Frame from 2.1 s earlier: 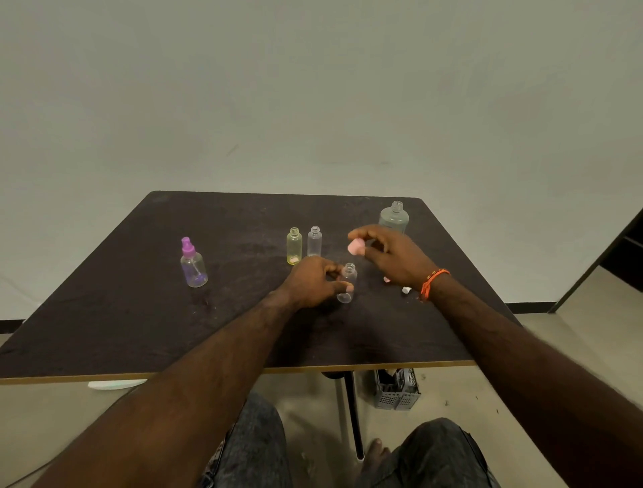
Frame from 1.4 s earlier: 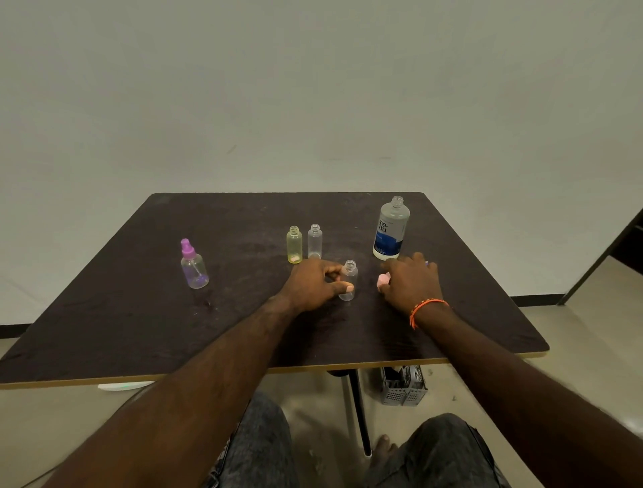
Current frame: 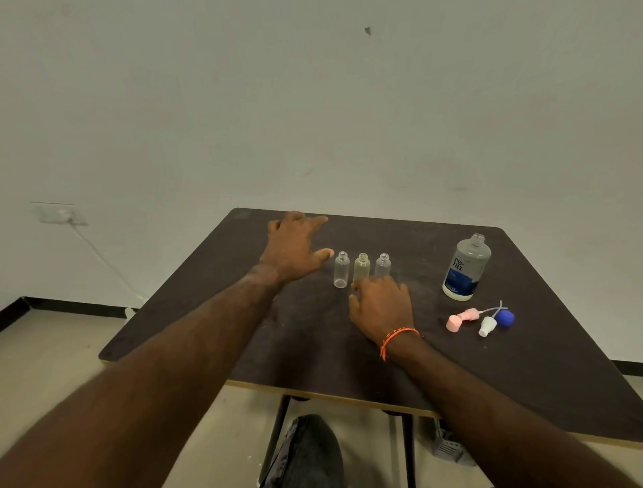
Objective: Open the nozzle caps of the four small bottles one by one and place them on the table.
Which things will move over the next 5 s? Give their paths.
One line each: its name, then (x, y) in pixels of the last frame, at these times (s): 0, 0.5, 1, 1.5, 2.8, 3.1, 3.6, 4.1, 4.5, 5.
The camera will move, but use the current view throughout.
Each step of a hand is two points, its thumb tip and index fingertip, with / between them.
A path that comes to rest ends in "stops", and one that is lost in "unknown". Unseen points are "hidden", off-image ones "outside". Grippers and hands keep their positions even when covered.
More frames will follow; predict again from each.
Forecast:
small bottle with purple tint: hidden (264, 284) (315, 295) (389, 319) (387, 317) (388, 319) (386, 318) (388, 316) (396, 316) (396, 316)
purple spray nozzle cap: hidden (264, 263) (311, 268) (393, 295) (392, 293) (394, 289) (396, 285) (454, 249) (453, 313) (442, 321)
left hand: (331, 249)/(322, 215) (271, 286)/(259, 263) (319, 290)/(313, 276) (391, 320)/(383, 307) (389, 320)/(383, 306) (389, 320)/(380, 311) (389, 321)/(376, 318) (389, 319)/(380, 315) (401, 321)/(387, 312) (402, 322)/(388, 314)
right hand: (354, 296)/(356, 289) (289, 294)/(286, 269) (323, 300)/(321, 279) (401, 310)/(400, 299) (390, 304)/(377, 289) (388, 297)/(388, 291) (392, 293)/(386, 286) (449, 256)/(449, 253) (446, 312)/(455, 311) (432, 319)/(458, 314)

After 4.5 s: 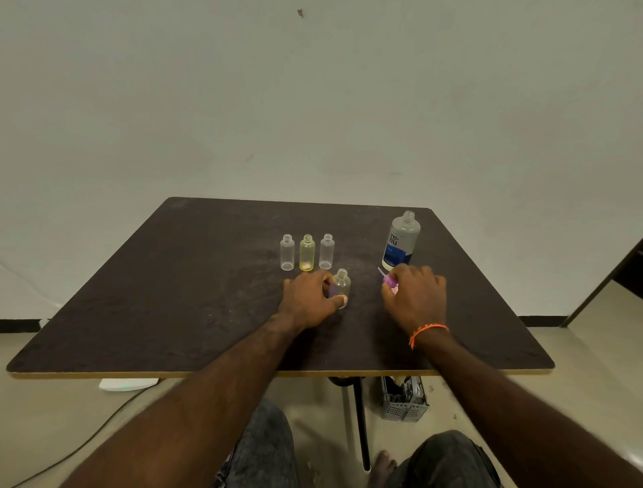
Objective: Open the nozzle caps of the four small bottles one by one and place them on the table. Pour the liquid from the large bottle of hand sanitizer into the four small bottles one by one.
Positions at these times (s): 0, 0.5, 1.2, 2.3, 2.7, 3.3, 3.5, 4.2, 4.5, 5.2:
small bottle with purple tint: (340, 289) (340, 289) (341, 289) (340, 289) (340, 289) (342, 288) (336, 281) (307, 280) (309, 288) (309, 288)
purple spray nozzle cap: (390, 282) (381, 291) (378, 288) (375, 289) (377, 287) (370, 292) stops
left hand: (345, 295)/(333, 287) (346, 296)/(333, 290) (346, 295)/(333, 290) (345, 296)/(332, 290) (345, 296)/(331, 291) (347, 297)/(336, 281) (338, 290)/(328, 279) (318, 286)/(296, 262) (347, 249)/(324, 218) (401, 233)/(394, 213)
right hand: (385, 282)/(392, 280) (373, 290)/(395, 284) (369, 285)/(383, 273) (364, 284)/(388, 282) (362, 279)/(391, 280) (375, 269)/(398, 275) (402, 253)/(422, 250) (387, 245)/(419, 222) (403, 245)/(429, 217) (398, 246)/(409, 225)

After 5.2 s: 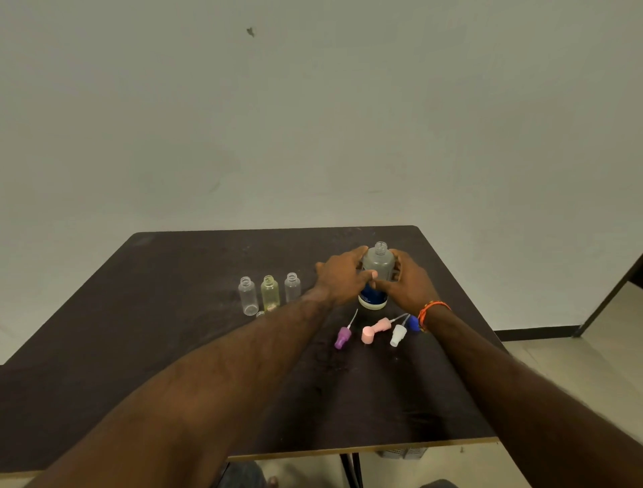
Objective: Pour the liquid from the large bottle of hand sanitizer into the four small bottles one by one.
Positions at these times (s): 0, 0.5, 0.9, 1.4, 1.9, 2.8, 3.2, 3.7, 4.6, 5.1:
small bottle with purple tint: (261, 348) (261, 348) (261, 348) (261, 348) (258, 337) (244, 339) (241, 340) (245, 339) stops
large sanitizer bottle with blue label: (377, 276) (348, 279) (311, 324) (306, 329) (305, 329) (295, 323) stops
left hand: (372, 268)/(365, 244) (346, 270)/(335, 244) (307, 318)/(296, 292) (264, 332)/(250, 296) (275, 336)/(263, 326) (262, 341)/(248, 325) (261, 347)/(247, 332) (265, 347)/(253, 326) stops
right hand: (370, 283)/(384, 257) (335, 284)/(355, 254) (299, 335)/(323, 297) (300, 341)/(320, 299) (292, 344)/(320, 297) (286, 346)/(297, 293) (290, 353)/(294, 300) (293, 353)/(292, 298) (297, 347)/(290, 294) (296, 347)/(289, 293)

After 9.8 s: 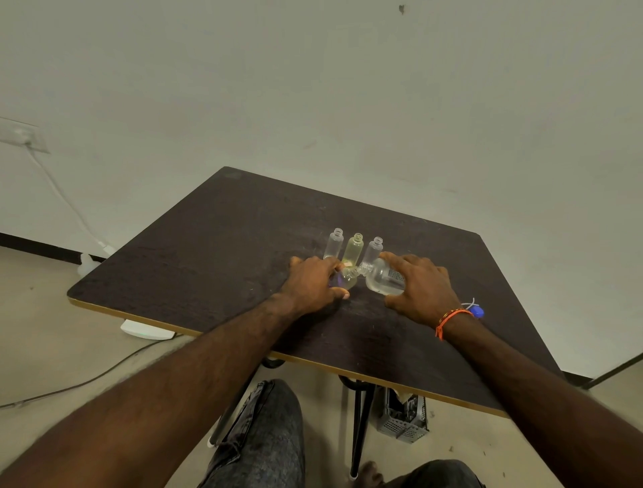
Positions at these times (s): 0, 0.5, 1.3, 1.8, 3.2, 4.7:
small clear plastic bottle: (334, 244) (334, 244) (334, 244) (334, 244) (341, 272) (343, 283)
small bottle with purple tint: (345, 278) (338, 281) (301, 243) (292, 235) stops
left hand: (349, 289)/(341, 266) (346, 286)/(336, 264) (308, 248)/(296, 239) (297, 244)/(282, 228) (346, 276)/(340, 262) (351, 288)/(346, 263)
right hand: (383, 296)/(385, 250) (378, 286)/(400, 250) (383, 287)/(407, 258) (383, 287)/(406, 259) (377, 280)/(398, 245) (376, 290)/(374, 248)

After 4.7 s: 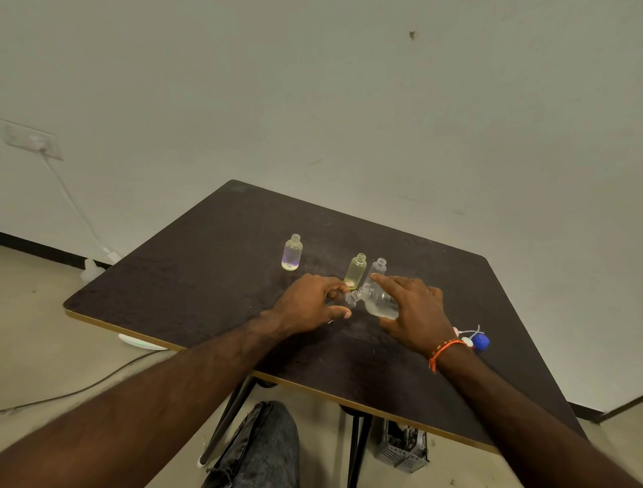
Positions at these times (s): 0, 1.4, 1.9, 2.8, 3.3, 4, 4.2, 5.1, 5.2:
small clear plastic bottle: (344, 305) (344, 303) (344, 304) (344, 303) (343, 304) (343, 305) (338, 303) (331, 257) (327, 256)
left hand: (351, 310)/(347, 284) (352, 309)/(349, 282) (351, 309)/(348, 282) (351, 308)/(348, 281) (350, 308)/(347, 281) (351, 309)/(346, 285) (346, 306)/(338, 288) (331, 256)/(322, 252) (329, 257)/(320, 251)
right hand: (377, 314)/(376, 270) (380, 313)/(376, 268) (380, 314)/(376, 267) (379, 313)/(375, 266) (380, 312)/(375, 266) (370, 312)/(378, 271) (374, 304)/(392, 266) (373, 307)/(397, 270) (375, 307)/(399, 271)

